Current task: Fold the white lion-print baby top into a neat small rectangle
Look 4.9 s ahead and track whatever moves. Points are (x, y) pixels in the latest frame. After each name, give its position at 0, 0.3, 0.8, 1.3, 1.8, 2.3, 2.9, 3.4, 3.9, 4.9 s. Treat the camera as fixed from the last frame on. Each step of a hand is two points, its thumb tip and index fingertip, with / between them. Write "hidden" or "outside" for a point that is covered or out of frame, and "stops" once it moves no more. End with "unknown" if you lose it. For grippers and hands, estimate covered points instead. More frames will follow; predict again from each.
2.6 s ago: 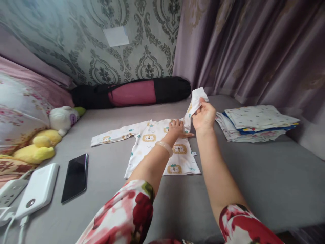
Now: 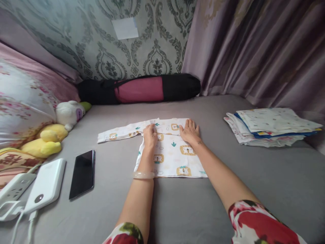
left hand: (153, 132)/(156, 125) (154, 131)/(158, 124) (156, 133)/(159, 128) (155, 132)/(158, 127) (153, 130)/(156, 125) (153, 130)/(154, 123) (124, 129)/(125, 126) (112, 135)/(103, 137) unknown
right hand: (181, 125)/(188, 120) (179, 124)/(187, 118) (178, 124)/(184, 118) (168, 124)/(173, 118) (166, 125)/(169, 118) (157, 127)/(159, 120) (149, 127)/(152, 120) unknown

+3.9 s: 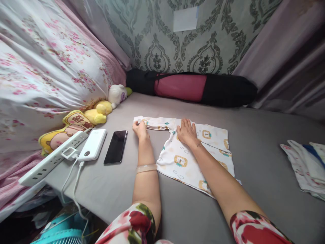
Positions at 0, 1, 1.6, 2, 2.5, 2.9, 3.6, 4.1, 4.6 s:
right hand: (179, 126)/(182, 120) (173, 130)/(174, 123) unknown

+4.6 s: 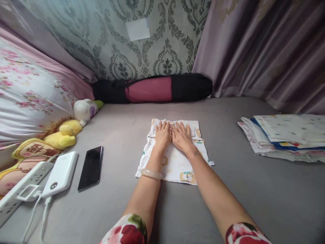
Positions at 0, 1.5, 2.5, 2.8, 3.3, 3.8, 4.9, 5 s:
left hand: (171, 129)/(170, 123) (164, 125)/(162, 121) unknown
right hand: (174, 133)/(171, 125) (182, 127)/(184, 121) (206, 134)/(203, 134) (202, 140)/(202, 141) (202, 139)/(201, 140) (188, 142)/(187, 132) (183, 160)/(180, 147) (182, 159)/(180, 147)

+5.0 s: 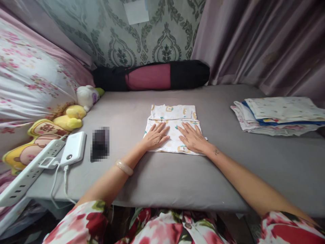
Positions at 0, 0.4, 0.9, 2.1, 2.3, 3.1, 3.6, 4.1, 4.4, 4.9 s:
white lion-print baby top: (173, 128) (173, 129) (173, 128) (174, 126) (174, 126) (174, 121) (174, 128) (175, 130) (175, 129) (175, 126)
left hand: (169, 137)/(169, 127) (170, 142)/(170, 131) (171, 147)/(174, 136) (172, 148)/(171, 148) (166, 145)/(168, 146) (144, 132)/(146, 131) (142, 140)/(144, 140) (147, 132)/(148, 131) (146, 128)/(148, 128) (149, 124)/(150, 122)
right hand: (180, 136)/(178, 128) (179, 142)/(177, 131) (178, 148)/(173, 137) (185, 149)/(181, 150) (193, 145)/(188, 148) (209, 133)/(205, 131) (213, 147)/(208, 146) (207, 133)/(204, 133) (205, 130)/(202, 128) (202, 128)/(200, 123)

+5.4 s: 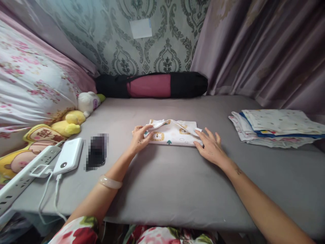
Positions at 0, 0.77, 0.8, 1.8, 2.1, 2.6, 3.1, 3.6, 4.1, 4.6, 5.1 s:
left hand: (152, 133)/(153, 128) (155, 131)/(154, 122) (155, 131)/(154, 121) (155, 138)/(154, 130) (164, 131)/(162, 127) (172, 130)/(170, 123) (171, 128)/(168, 121) (171, 130)/(166, 123) (163, 127)/(158, 122) (161, 126)/(157, 121) (158, 126)/(154, 122)
right hand: (196, 141)/(195, 131) (193, 138)/(193, 128) (193, 138)/(194, 127) (194, 141)/(194, 133) (185, 133)/(185, 126) (174, 131)/(173, 124) (174, 130)/(175, 122) (174, 130)/(175, 123) (181, 129)/(181, 122) (184, 128)/(185, 120) (188, 129)/(191, 122)

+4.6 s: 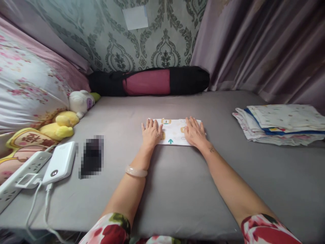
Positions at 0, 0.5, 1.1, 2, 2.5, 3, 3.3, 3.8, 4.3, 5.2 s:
left hand: (161, 125)/(157, 120) (158, 126)/(153, 121) (141, 118)/(143, 118) (131, 122)/(134, 119) (131, 122)/(132, 120) (130, 122)/(132, 120) (130, 122)/(132, 120) (129, 122)/(131, 120) (124, 122)/(125, 121) (140, 116)/(141, 116)
right hand: (186, 127)/(187, 119) (191, 127)/(193, 120) (186, 128)/(189, 121) (173, 129)/(176, 122) (167, 128)/(171, 121) unknown

